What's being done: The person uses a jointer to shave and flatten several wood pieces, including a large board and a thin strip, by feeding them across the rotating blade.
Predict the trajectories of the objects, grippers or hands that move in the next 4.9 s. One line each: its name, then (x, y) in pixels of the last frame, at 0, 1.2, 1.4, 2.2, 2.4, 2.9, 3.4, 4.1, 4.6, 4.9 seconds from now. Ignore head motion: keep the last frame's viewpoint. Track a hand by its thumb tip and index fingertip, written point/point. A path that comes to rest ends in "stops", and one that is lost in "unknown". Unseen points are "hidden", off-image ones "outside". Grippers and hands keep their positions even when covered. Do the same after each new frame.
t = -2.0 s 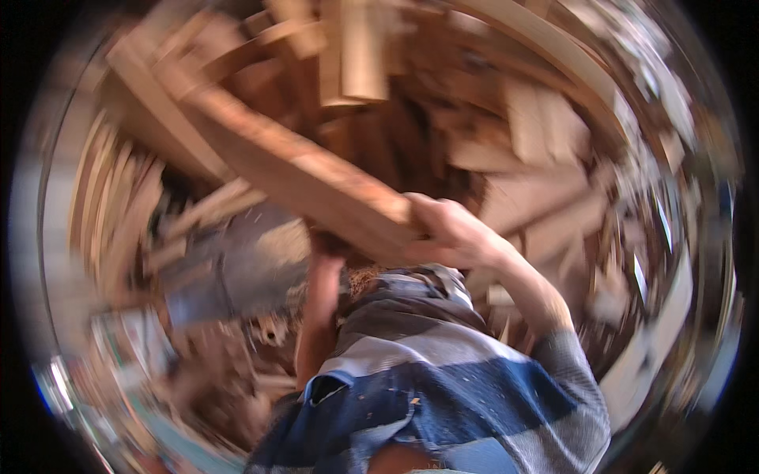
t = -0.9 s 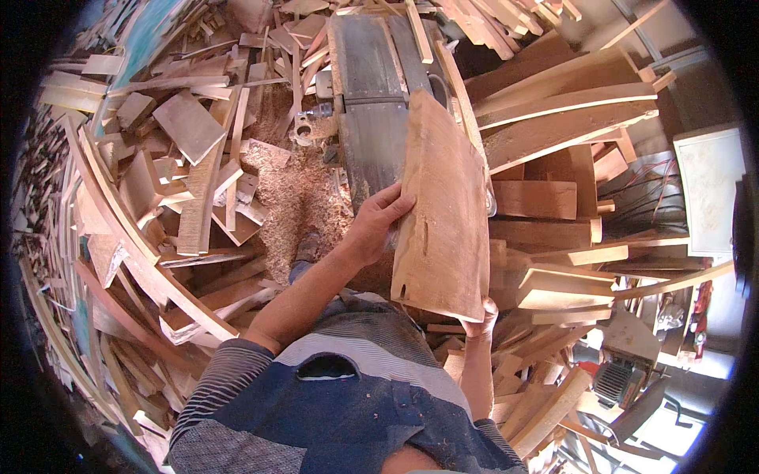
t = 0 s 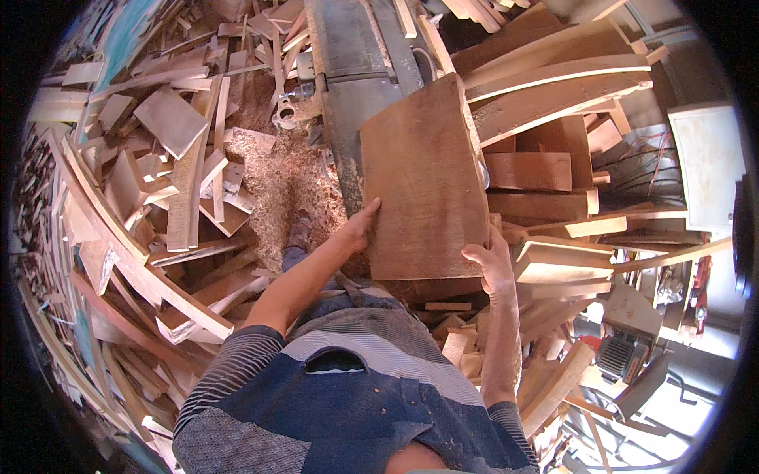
large wide wooden board: (425, 184) (385, 125) (379, 108) (373, 89) (370, 84) (363, 65) (359, 41) (356, 9) (362, 29) (378, 99)
left hand: (380, 197)/(394, 205) (386, 210)/(416, 217) (382, 213)/(406, 231) (377, 224)/(385, 234) (377, 225)/(384, 233) (372, 224)/(380, 230) (359, 218)/(368, 225) (324, 214)/(332, 220) (337, 212)/(345, 217) (377, 223)/(381, 228)
right hand: (465, 248)/(468, 224) (406, 197)/(418, 161) (405, 176)/(416, 140) (401, 140)/(410, 104) (399, 133)/(408, 97) (393, 102)/(400, 68) (385, 60)/(393, 30) (374, 10)/outside (389, 66)/(396, 32) (406, 168)/(417, 124)

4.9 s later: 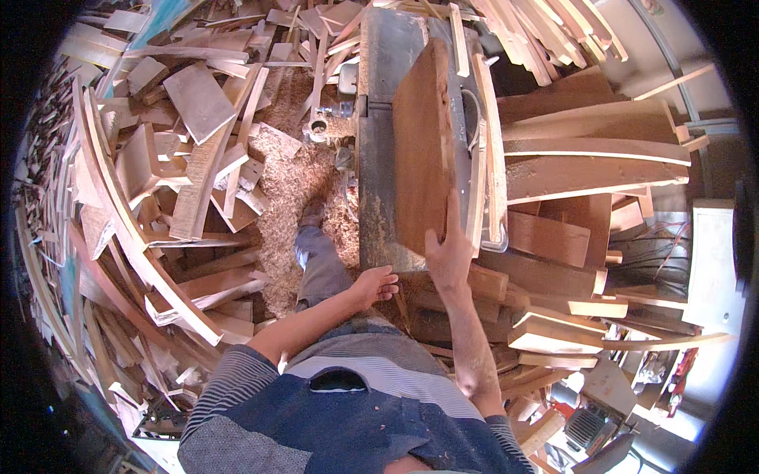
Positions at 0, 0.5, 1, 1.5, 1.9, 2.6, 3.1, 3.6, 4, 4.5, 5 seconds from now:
large wide wooden board: (423, 152) (426, 132) (419, 78) (416, 50) (415, 29) (419, 145) (417, 117) (413, 69) (413, 55) (416, 33) (374, 96)
left hand: (389, 266)/(391, 271) (392, 263)/(396, 268) (374, 254)/(381, 260) (355, 248)/(361, 253) (330, 232)/(339, 236) (358, 252)/(362, 257) (358, 251)/(365, 256) (342, 238)/(349, 242) (335, 233)/(342, 235) (316, 209)/(324, 213) (303, 97)/(335, 99)
right hand: (434, 232)/(458, 190) (434, 207)/(455, 166) (434, 114)/(451, 75) (434, 66)/(447, 35) (432, 44)/(445, 14) (431, 231)/(453, 190) (430, 190)/(452, 147) (434, 97)/(447, 61) (433, 70)/(445, 38) (433, 43)/(450, 24) (453, 140)/(452, 126)

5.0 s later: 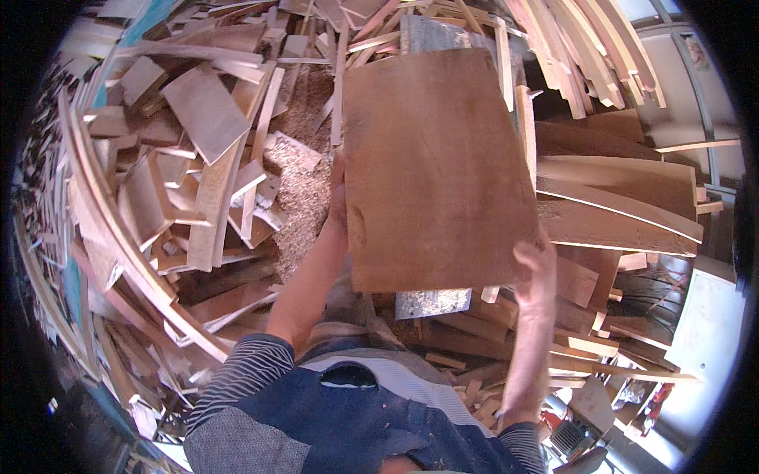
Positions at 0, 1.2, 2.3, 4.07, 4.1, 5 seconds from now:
large wide wooden board: (436, 172) (479, 270) (428, 279) (456, 271) (456, 269) (459, 246)
left hand: (348, 155)/(382, 153) (462, 296)/(445, 271) (381, 314)/(370, 313) (428, 289)/(416, 293) (428, 288)/(416, 292) (425, 259)/(414, 263)
right hand: (516, 250)/(513, 219) (462, 345)/(469, 334) (444, 339)/(440, 331) (479, 317)/(469, 314) (479, 317)/(469, 314) (478, 305)/(468, 315)

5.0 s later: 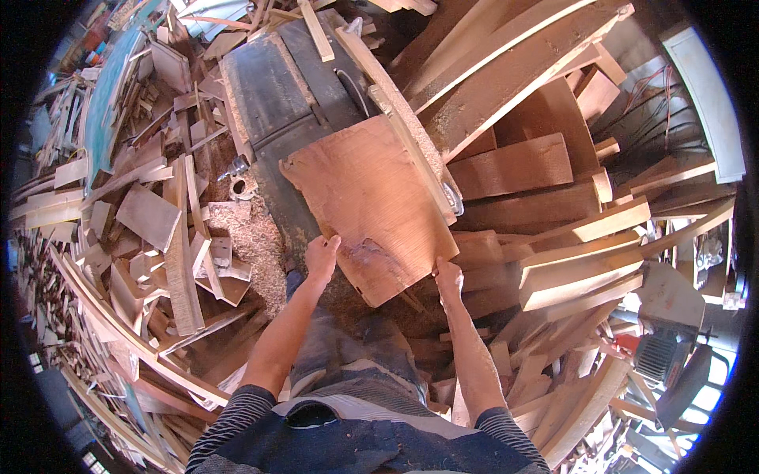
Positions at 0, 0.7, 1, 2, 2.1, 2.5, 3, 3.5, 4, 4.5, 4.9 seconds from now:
large wide wooden board: (370, 206) (364, 195) (365, 190) (357, 179) (359, 179) (353, 174) (347, 167) (343, 159) (339, 151) (333, 146) (329, 140)
left hand: (336, 237)/(333, 247) (330, 221)/(325, 236) (329, 216)/(323, 231) (322, 211)/(316, 220) (323, 212)/(317, 220) (345, 249)/(337, 257) (340, 239)/(336, 248) (333, 230)/(330, 232) (329, 218)/(324, 226) (328, 217)/(321, 219) (382, 202)/(371, 181)
right hand: (439, 257)/(434, 274) (434, 243)/(429, 258) (433, 238)/(428, 253) (425, 222)/(422, 237) (426, 220)/(422, 235) (422, 218)/(418, 229) (417, 209)/(414, 219) (412, 198)/(409, 207) (406, 188)/(404, 199) (403, 178)/(400, 193) (396, 173)/(394, 187)

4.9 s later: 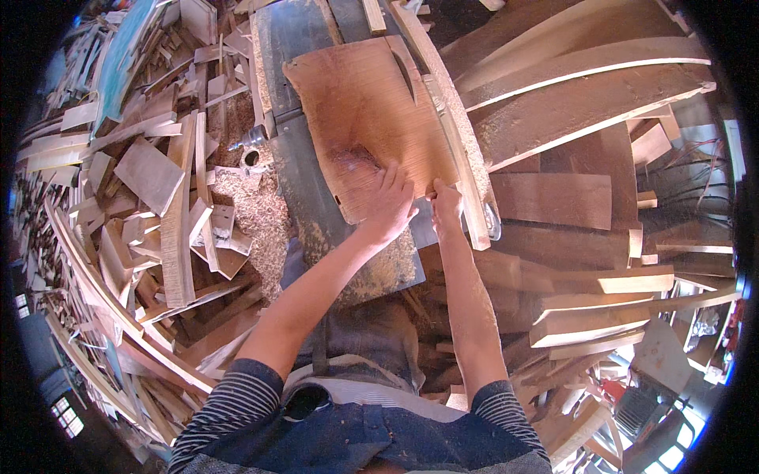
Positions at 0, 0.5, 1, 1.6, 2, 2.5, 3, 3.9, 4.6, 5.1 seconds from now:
large wide wooden board: (368, 126) (368, 120) (372, 114) (365, 107) (363, 101) (360, 95) (356, 86) (351, 74) (331, 25) (329, 18)
thin wooden offcut strip: hidden hidden hidden hidden hidden hidden hidden (413, 62) (394, 23) (394, 23)
left hand: (415, 209)/(409, 183) (418, 189)/(414, 162) (418, 182)/(412, 152) (412, 177)/(407, 142) (411, 165)/(404, 134) (407, 157)/(400, 126) (403, 146)/(397, 121) (398, 132)/(391, 107) (347, 29)/(340, 13) (176, 126)/(173, 116)
right hand: (435, 177)/(430, 193) (437, 169)/(431, 186) (451, 167)/(454, 171) (452, 157)/(452, 152) (450, 150)/(448, 141) (445, 139)/(444, 132) (441, 131)/(439, 122) (437, 117)/(435, 106) (434, 59)/(435, 52) (428, 16)/(433, 18)

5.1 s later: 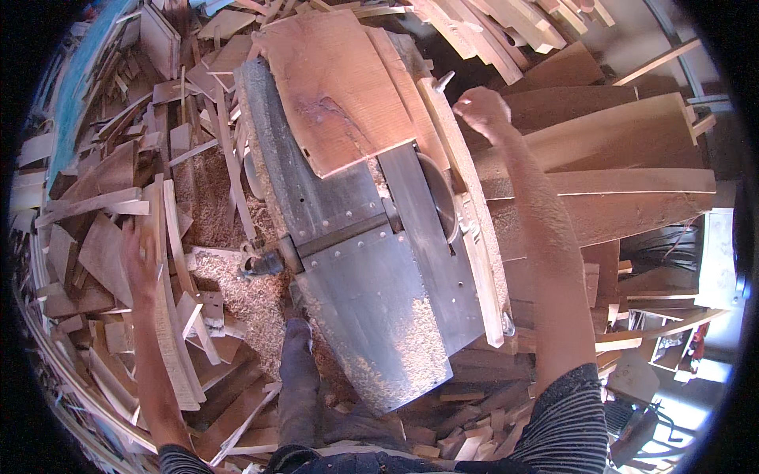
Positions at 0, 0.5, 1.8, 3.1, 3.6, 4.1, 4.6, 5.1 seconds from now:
large wide wooden board: (334, 90) (334, 90) (326, 79) (433, 461) (471, 458) (439, 427) (429, 382) (447, 347)
thin wooden offcut strip: (409, 95) (417, 92) (381, 425) hidden hidden hidden hidden hidden
left hand: (146, 237)/(137, 221) (156, 329)/(148, 320) (314, 135)/(309, 144) outside/(317, 443) (404, 449)/(408, 437) (398, 435)/(393, 436) (370, 373)/(356, 371) (404, 344)/(384, 342)
right hand: (457, 106)/(459, 105) (417, 104)/(434, 103) (376, 458)/(389, 454) (476, 473)/(478, 473) (482, 445)/(481, 436) (472, 423)/(457, 414) (451, 392)/(440, 387) (466, 369)/(455, 361)

